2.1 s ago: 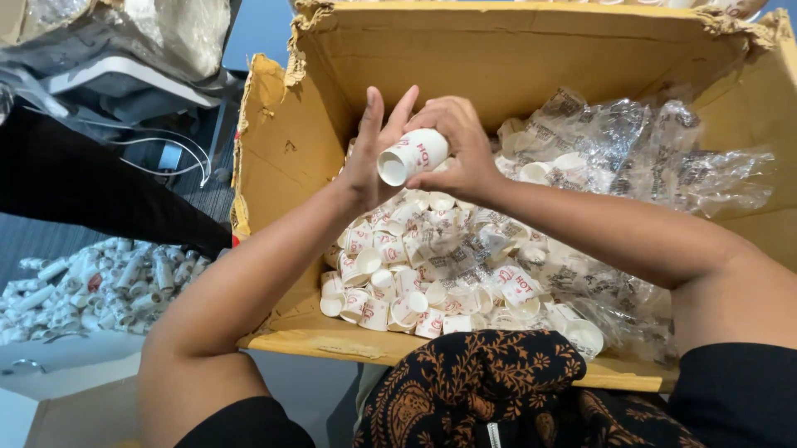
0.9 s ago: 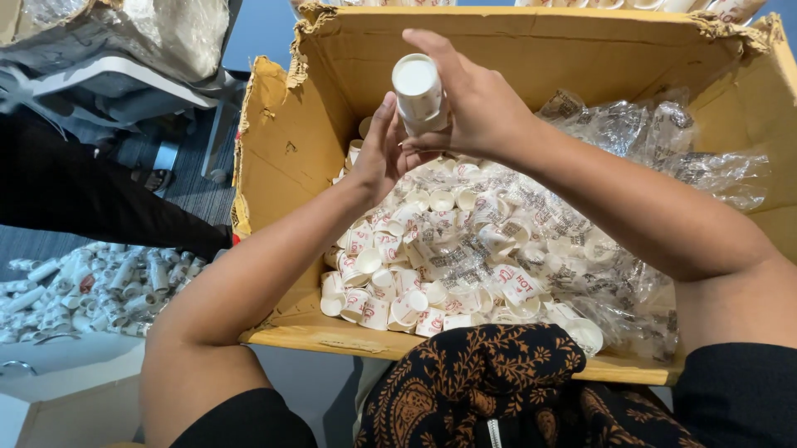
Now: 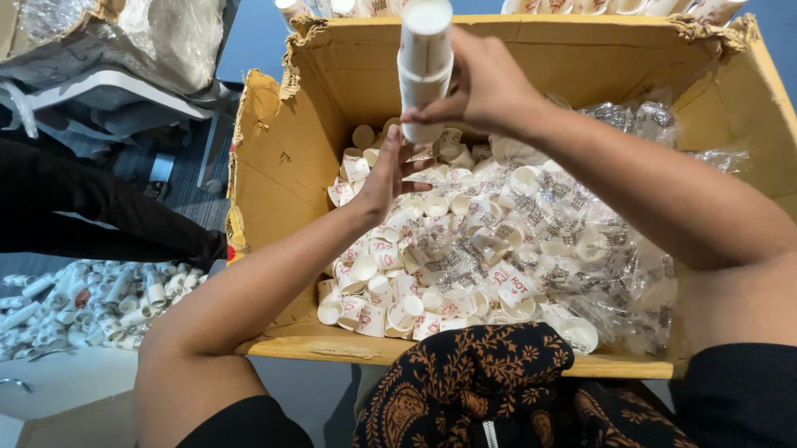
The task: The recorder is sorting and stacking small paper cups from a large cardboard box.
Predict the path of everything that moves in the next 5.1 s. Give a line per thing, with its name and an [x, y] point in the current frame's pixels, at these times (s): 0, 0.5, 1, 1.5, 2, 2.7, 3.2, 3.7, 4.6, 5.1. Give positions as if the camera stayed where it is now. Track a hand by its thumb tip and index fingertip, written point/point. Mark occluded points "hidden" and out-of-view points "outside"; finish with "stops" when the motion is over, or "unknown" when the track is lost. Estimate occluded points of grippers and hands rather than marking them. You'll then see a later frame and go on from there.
tall stack of white paper cups: [425, 70] [495, 58] [571, 45] [587, 42] [590, 52] [622, 44] [639, 38] [735, 22] [698, 37] [709, 30]
left hand: [388, 130]/[417, 126] [407, 139]/[420, 133] [422, 154]/[418, 141] [452, 169]/[429, 154] [476, 154]/[469, 133] [509, 87]/[525, 41] [496, 52]/[520, 45] [557, 208]/[560, 171] [394, 218]/[409, 149] [411, 231]/[427, 165]

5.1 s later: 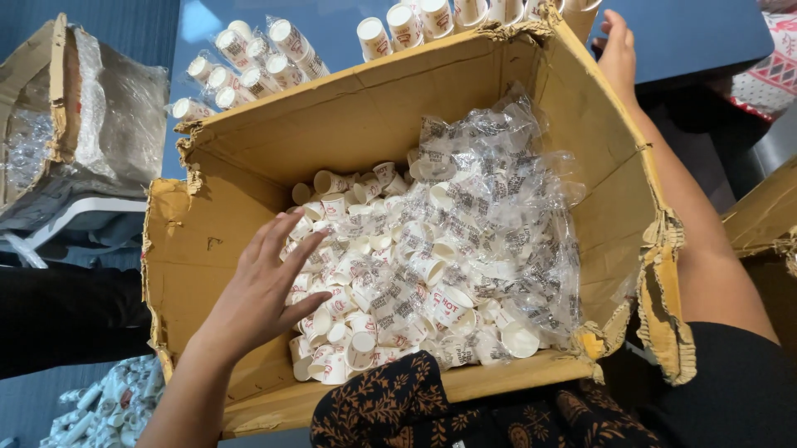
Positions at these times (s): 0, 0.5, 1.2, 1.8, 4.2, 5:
short stack of white paper cups: hidden hidden hidden hidden [219, 221] [255, 220]
left hand: [327, 294]/[321, 231] [303, 266]/[308, 244] [306, 257]/[301, 236] [343, 274]/[325, 241] [252, 217]/[217, 194] [278, 223]/[247, 205]
right hand: [571, 48]/[611, 8] [294, 175]/[293, 175] [409, 253]/[391, 229] [350, 246]/[354, 235] [303, 166]/[284, 150] [314, 234]/[321, 223]

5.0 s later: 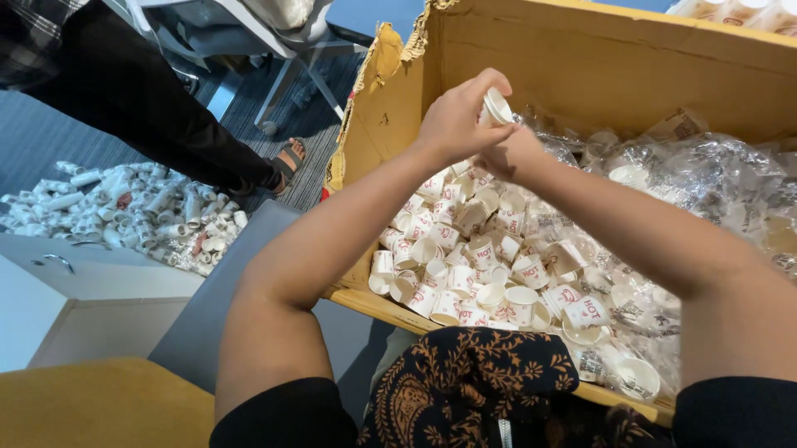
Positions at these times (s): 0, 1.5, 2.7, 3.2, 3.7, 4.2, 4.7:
short stack of white paper cups: [494, 109] [487, 96] [482, 84] [482, 91] [471, 79] [470, 70] [489, 90]
small white paper cup with red print: hidden hidden [467, 177] [501, 70] hidden hidden hidden
small white paper cup with red print: hidden hidden hidden [494, 153] [494, 153] [484, 155] [513, 63]
left hand: [515, 125]/[499, 90] [517, 113]/[499, 76] [515, 84]/[488, 64] [519, 111]/[497, 48] [509, 101]/[488, 58] [507, 85]/[483, 64] [509, 115]/[502, 33]
right hand: [480, 156]/[488, 150] [487, 174]/[478, 167] [474, 185]/[471, 174] [536, 49]/[523, 73] [552, 47]/[533, 66] [489, 133]/[487, 113] [537, 61]/[534, 47]

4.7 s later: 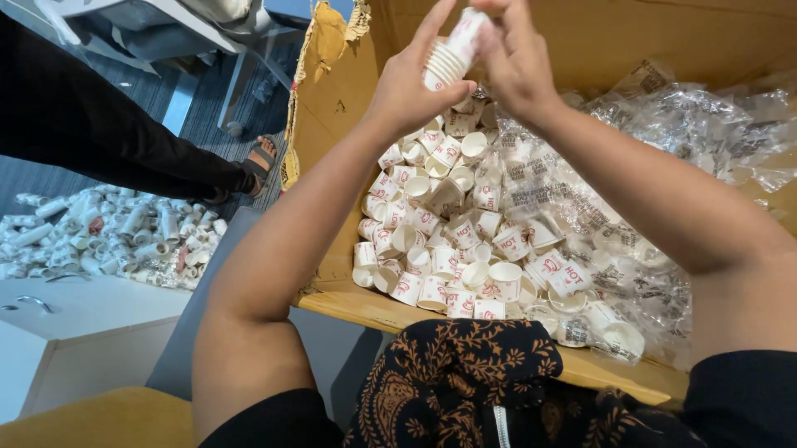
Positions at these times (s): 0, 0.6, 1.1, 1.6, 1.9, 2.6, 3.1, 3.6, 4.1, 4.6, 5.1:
short stack of white paper cups: [445, 66] [434, 59] [441, 73] [423, 49] [426, 55] [436, 57] [436, 63] [435, 55] [436, 56] [449, 75] [444, 60]
small white paper cup with red print: [473, 147] [477, 150] [495, 25] hidden hidden hidden hidden hidden hidden hidden hidden
small white paper cup with red print: hidden hidden hidden hidden hidden [461, 187] [474, 117] hidden hidden hidden hidden
left hand: [469, 91]/[450, 1] [464, 67]/[441, 39] [465, 94]/[447, 27] [457, 56]/[432, 25] [457, 60]/[432, 27] [463, 67]/[439, 34] [465, 72]/[441, 31] [461, 66]/[441, 44] [460, 68]/[438, 37] [472, 93]/[456, 34] [464, 74]/[443, 38]
right hand: [492, 28]/[487, 13] [474, 164]/[475, 151] [487, 39]/[497, 16] [443, 154]/[439, 126] [470, 201]/[486, 179] [465, 199]/[460, 188] [457, 140]/[474, 123] [512, 42]/[498, 36] [453, 183]/[459, 145] [477, 39]/[470, 49] [452, 192]/[461, 175]

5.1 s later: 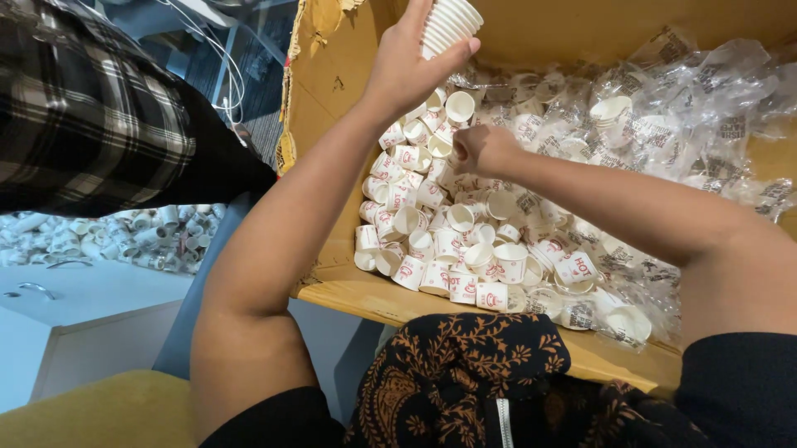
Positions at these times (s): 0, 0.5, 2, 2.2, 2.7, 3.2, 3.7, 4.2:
short stack of white paper cups: [450, 26] [458, 34] [442, 5] [452, 21] outside outside outside outside
small white paper cup with red print: hidden hidden hidden [434, 183] outside hidden hidden hidden
left hand: [471, 42]/[449, 1] [481, 59]/outside [464, 31]/outside [472, 46]/outside [471, 29]/outside [470, 28]/outside [475, 25]/outside [471, 21]/outside
right hand: [456, 171]/[465, 154] [470, 4]/[481, 33] [460, 116]/[452, 98] [456, 182]/[451, 173] outside outside [463, 130]/[461, 116] [477, 69]/[481, 60]

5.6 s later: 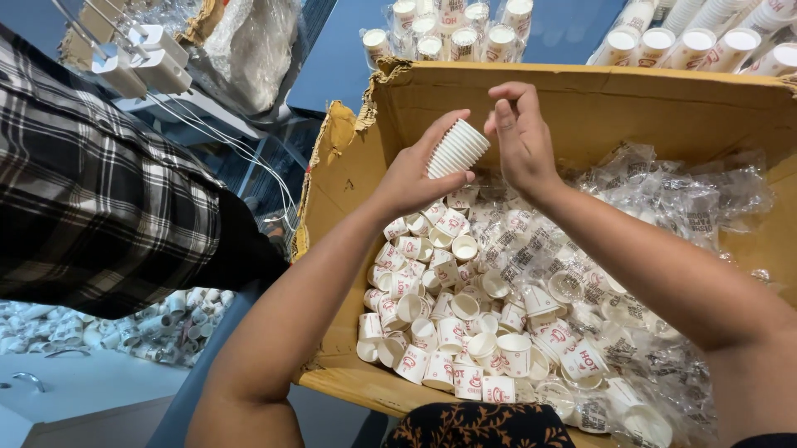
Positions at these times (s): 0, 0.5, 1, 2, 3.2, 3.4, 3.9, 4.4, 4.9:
short stack of white paper cups: [457, 151] [453, 149] [453, 151] [456, 158] [448, 139] [446, 139] [447, 136] [448, 138] [451, 131]
few nested white paper cups: hidden hidden hidden hidden [475, 155] [487, 119] hidden hidden hidden
small white paper cup with red print: hidden hidden hidden hidden hidden hidden [481, 203] [482, 149] hidden
left hand: [470, 180]/[461, 109] [464, 176]/[456, 108] [464, 177]/[455, 112] [465, 187]/[465, 113] [457, 167]/[445, 96] [457, 166]/[443, 96] [458, 165]/[446, 93] [457, 165]/[446, 95] [460, 162]/[449, 88]
right hand: [492, 113]/[485, 106] [454, 210]/[462, 205] [453, 286]/[452, 280] [483, 129]/[470, 152] [468, 183]/[474, 147] [480, 147]/[488, 101] [490, 201]/[491, 196] [488, 141]/[492, 150] [488, 139]/[479, 132]

